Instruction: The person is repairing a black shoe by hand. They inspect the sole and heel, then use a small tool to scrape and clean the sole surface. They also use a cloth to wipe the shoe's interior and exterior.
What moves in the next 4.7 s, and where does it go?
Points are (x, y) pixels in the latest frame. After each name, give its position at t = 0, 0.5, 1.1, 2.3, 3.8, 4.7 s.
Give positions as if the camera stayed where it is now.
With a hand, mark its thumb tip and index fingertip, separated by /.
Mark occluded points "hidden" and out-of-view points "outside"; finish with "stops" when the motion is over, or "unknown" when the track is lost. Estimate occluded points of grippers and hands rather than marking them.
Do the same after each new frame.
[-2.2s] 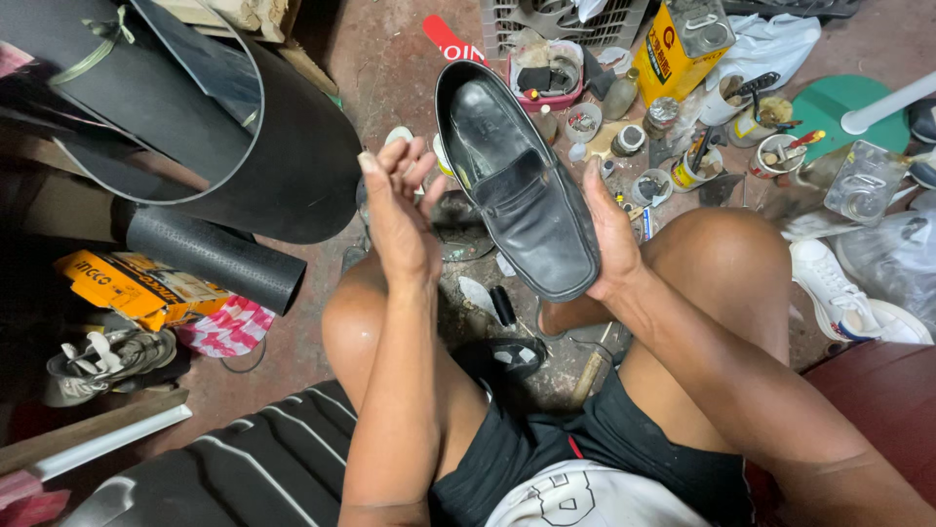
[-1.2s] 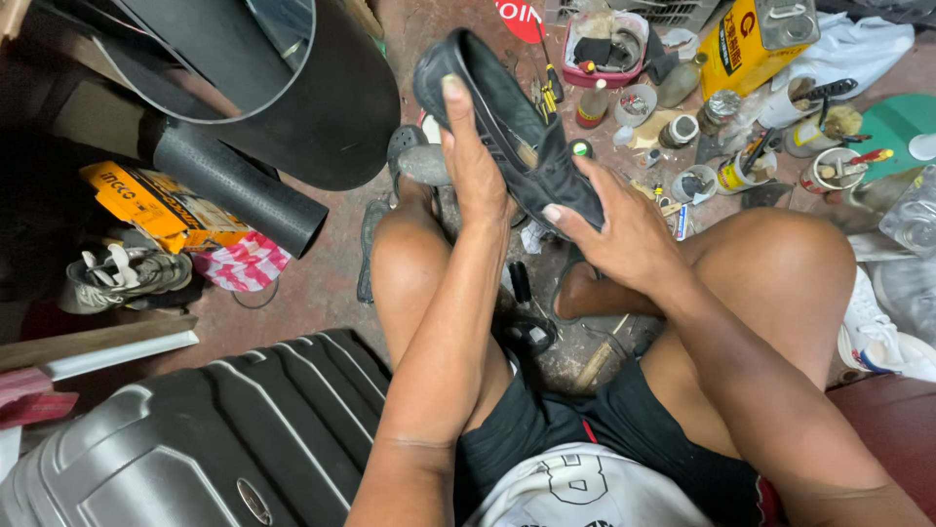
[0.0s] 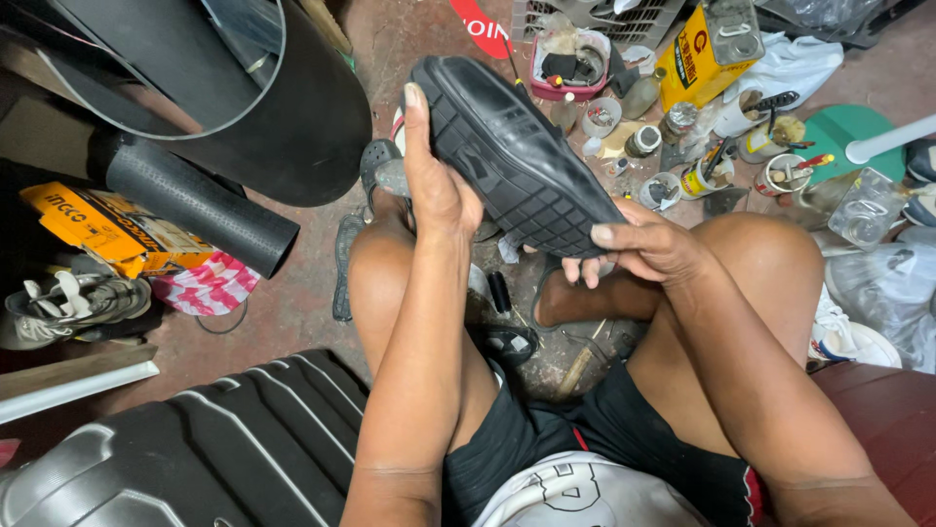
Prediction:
black leather loafer: (519, 161) (536, 185) (557, 158) (597, 109) (465, 160) (528, 207)
black leather loafer: (505, 344) (505, 344) (505, 344) (505, 344) (476, 340) (609, 212)
left hand: (408, 98)/(448, 82) (566, 203)/(529, 167) (581, 208)/(564, 211) (486, 160)/(491, 165) (448, 141)/(440, 152) (540, 200)/(527, 154)
right hand: (600, 232)/(552, 225) (691, 127)/(680, 111) (615, 145)/(550, 174) (663, 143)/(581, 133) (487, 330)/(494, 311) (646, 227)/(637, 235)

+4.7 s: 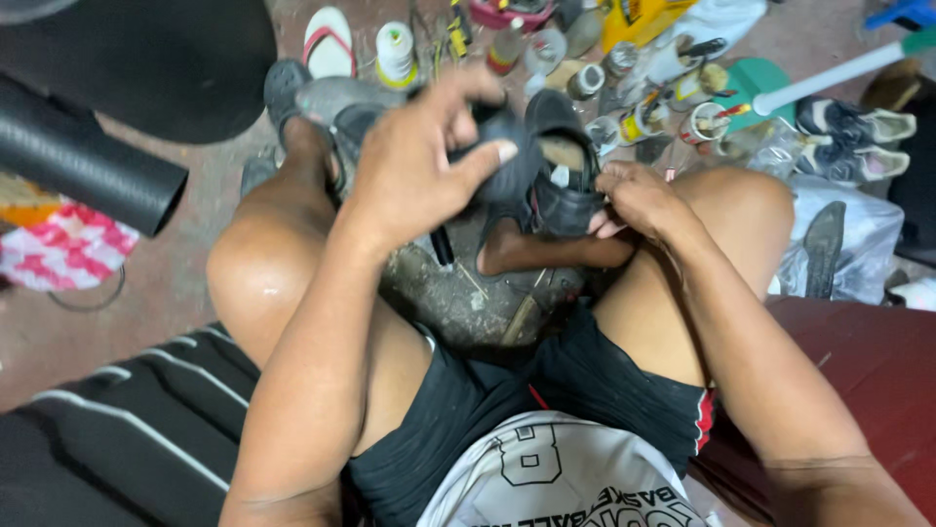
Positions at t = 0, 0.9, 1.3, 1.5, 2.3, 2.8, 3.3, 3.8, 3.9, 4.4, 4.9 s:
black leather loafer: (490, 158) (556, 259) (564, 257) (568, 253) (575, 247) (587, 250) (593, 255) (582, 264) (579, 258) (576, 263) (584, 265)
black leather loafer: (562, 164) (600, 181) (624, 173) (624, 168) (637, 146) (643, 163) (630, 170) (639, 159) (632, 160) (622, 182) (634, 195)
left hand: (503, 151)/(489, 94) (566, 228)/(565, 135) (574, 214)/(559, 117) (580, 213)/(568, 122) (578, 209)/(559, 111) (596, 215)/(578, 125) (621, 224)/(580, 142) (606, 185)/(609, 176) (605, 183)/(604, 176) (578, 156)/(596, 166) (584, 138)/(590, 155)
right hand: (597, 180)/(587, 189) (636, 149)/(613, 192) (610, 218)/(643, 167) (607, 224)/(644, 184) (632, 202)/(642, 180) (632, 215)/(656, 176) (628, 216)/(644, 155) (659, 190)/(652, 144) (646, 193)/(651, 149) (587, 236)/(634, 173) (610, 187)/(613, 164)

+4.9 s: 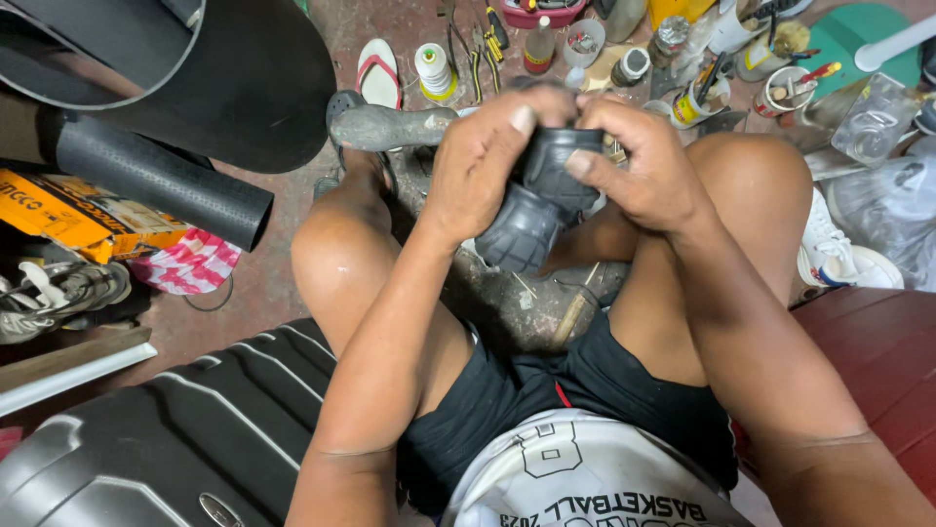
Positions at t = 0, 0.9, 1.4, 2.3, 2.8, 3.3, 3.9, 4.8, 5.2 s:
black leather loafer: (515, 231) (527, 150) (520, 157) (508, 255) stops
black leather loafer: (560, 161) (598, 158) (598, 161) (574, 166) (553, 158) (566, 165) (561, 158) (540, 119) (541, 112)
left hand: (522, 115)/(546, 132) (436, 81)/(488, 123) (424, 101)/(492, 130) (584, 221)/(542, 190) (564, 229)/(542, 186) (573, 251)/(544, 211) (574, 250)/(539, 206) (560, 222)/(526, 185) (560, 225)/(526, 183)
right hand: (568, 160)/(580, 140) (700, 149)/(616, 166) (713, 143)/(623, 175) (610, 144)/(621, 183) (584, 235)/(589, 211) (585, 236)/(577, 186) (576, 233)/(573, 186) (575, 206)/(581, 169) (577, 208)/(584, 179)

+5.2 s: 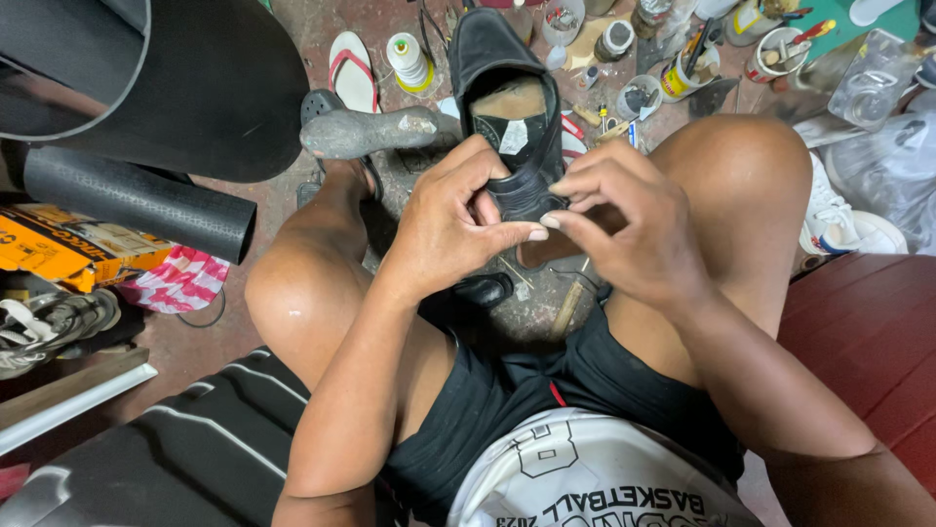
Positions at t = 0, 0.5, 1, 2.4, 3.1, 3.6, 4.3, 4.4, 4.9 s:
black leather loafer: (507, 117) (525, 114) (495, 114) (551, 124) (537, 142) (520, 105) (508, 134) (511, 135) (502, 128)
left hand: (538, 235)/(498, 194) (541, 236)/(507, 195) (540, 229)/(509, 180) (567, 227)/(556, 197) (545, 216)/(535, 205) (538, 206)/(524, 200) (490, 149)/(495, 200) (499, 167)/(505, 193) (527, 180)/(513, 178)
right hand: (553, 216)/(559, 187) (553, 213)/(564, 204) (557, 205)/(555, 184) (581, 213)/(577, 197) (599, 193)/(606, 167) (555, 209)/(540, 167) (547, 189)/(536, 171) (551, 192)/(539, 171) (560, 182)/(538, 155)

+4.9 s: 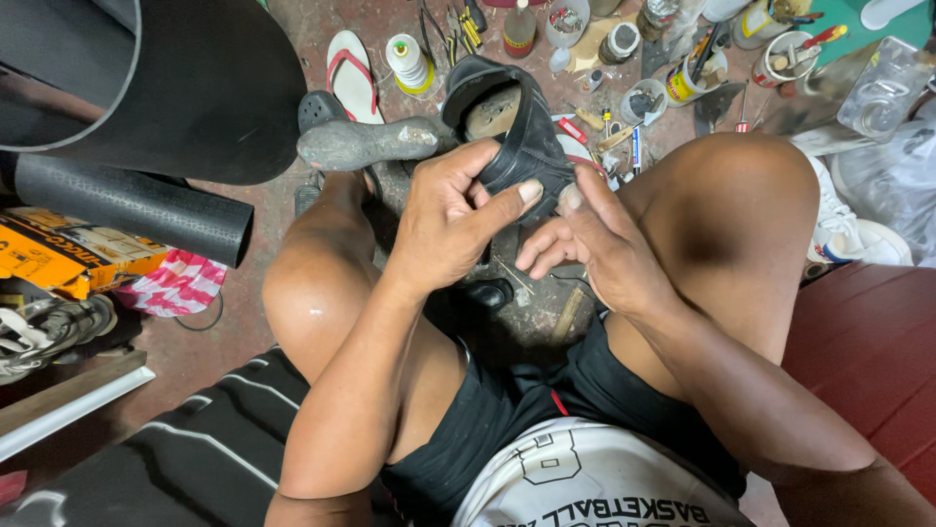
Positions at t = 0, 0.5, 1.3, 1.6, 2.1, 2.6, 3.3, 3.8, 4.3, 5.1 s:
black leather loafer: (480, 296) (480, 296) (480, 296) (480, 296) (480, 296) (480, 296) (480, 296) (480, 296) (480, 296) (453, 260)
black leather loafer: (509, 139) (515, 144) (572, 109) (592, 109) (651, 117) (574, 116) (508, 208) (540, 194) hidden hidden
left hand: (534, 193)/(520, 189) (528, 215)/(515, 194) (508, 212)/(519, 184) (512, 244)/(515, 216) (519, 253)/(521, 182) (489, 168)/(512, 151) (474, 129)/(492, 150) (446, 102)/(464, 116) (475, 177)/(455, 179) (501, 256)/(499, 255)
right hand: (567, 194)/(544, 166) (556, 208)/(541, 183) (599, 200)/(518, 199) (588, 218)/(531, 205) (554, 239)/(532, 216) (580, 182)/(535, 195) (515, 232)/(523, 167) (603, 146)/(590, 120) unknown

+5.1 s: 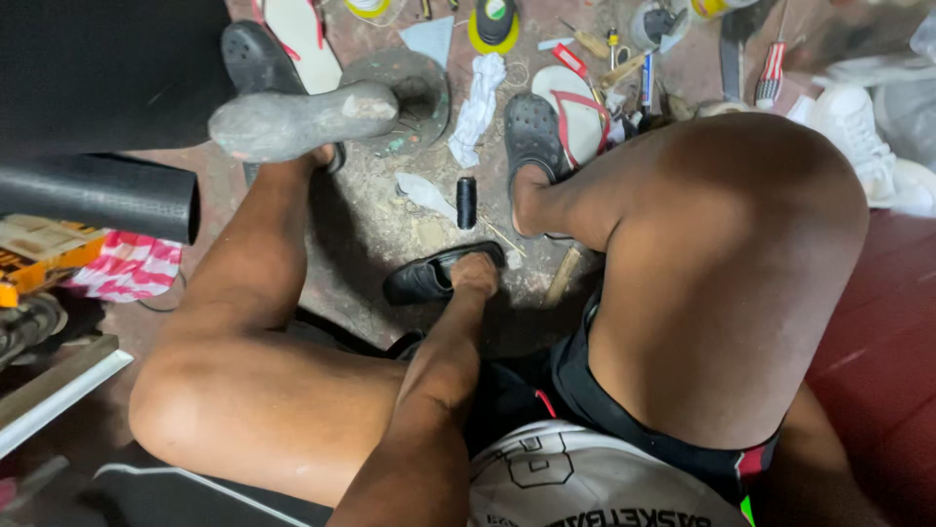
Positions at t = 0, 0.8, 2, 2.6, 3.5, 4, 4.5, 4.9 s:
black leather loafer: (439, 274) (554, 502) (552, 399) (566, 429) (579, 433) (584, 436) (575, 405) (591, 418)
left hand: (492, 267)/(490, 264) (511, 407)/(546, 369) (531, 389)/(519, 381) (543, 399)/(533, 386) (570, 410)/(560, 398) (563, 448)/(558, 415) (567, 409)/(541, 397) (577, 400)/(559, 393)
right hand: (702, 245)/(719, 235) (767, 505)/(722, 357) (630, 319)/(558, 294) (628, 332)/(564, 281) (665, 325)/(589, 286) (675, 325)/(594, 294) (659, 366)/(586, 300) (663, 371)/(597, 299)

